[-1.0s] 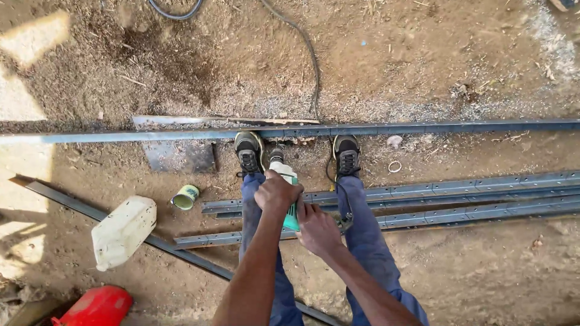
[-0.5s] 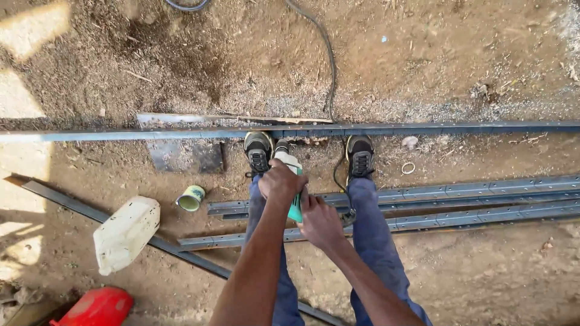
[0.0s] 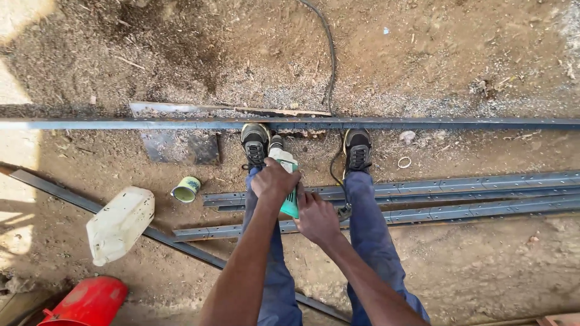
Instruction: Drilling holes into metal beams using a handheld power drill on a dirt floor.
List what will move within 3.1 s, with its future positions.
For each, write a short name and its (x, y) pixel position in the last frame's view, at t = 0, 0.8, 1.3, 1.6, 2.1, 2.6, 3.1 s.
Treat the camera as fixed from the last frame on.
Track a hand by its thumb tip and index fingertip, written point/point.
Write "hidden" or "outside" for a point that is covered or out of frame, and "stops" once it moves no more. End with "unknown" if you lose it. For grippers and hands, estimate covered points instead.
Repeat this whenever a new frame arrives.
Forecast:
left hand: (300, 173)/(266, 166) (307, 167)/(272, 160) (275, 161)/(273, 161) (276, 174)/(278, 175) (285, 177)/(287, 174) (283, 173)/(288, 170) (283, 169)/(288, 163)
right hand: (294, 217)/(299, 187) (304, 208)/(307, 179) (292, 208)/(298, 170) (294, 211)/(297, 187) (299, 210)/(302, 180) (295, 207)/(301, 177) (297, 201)/(300, 174)

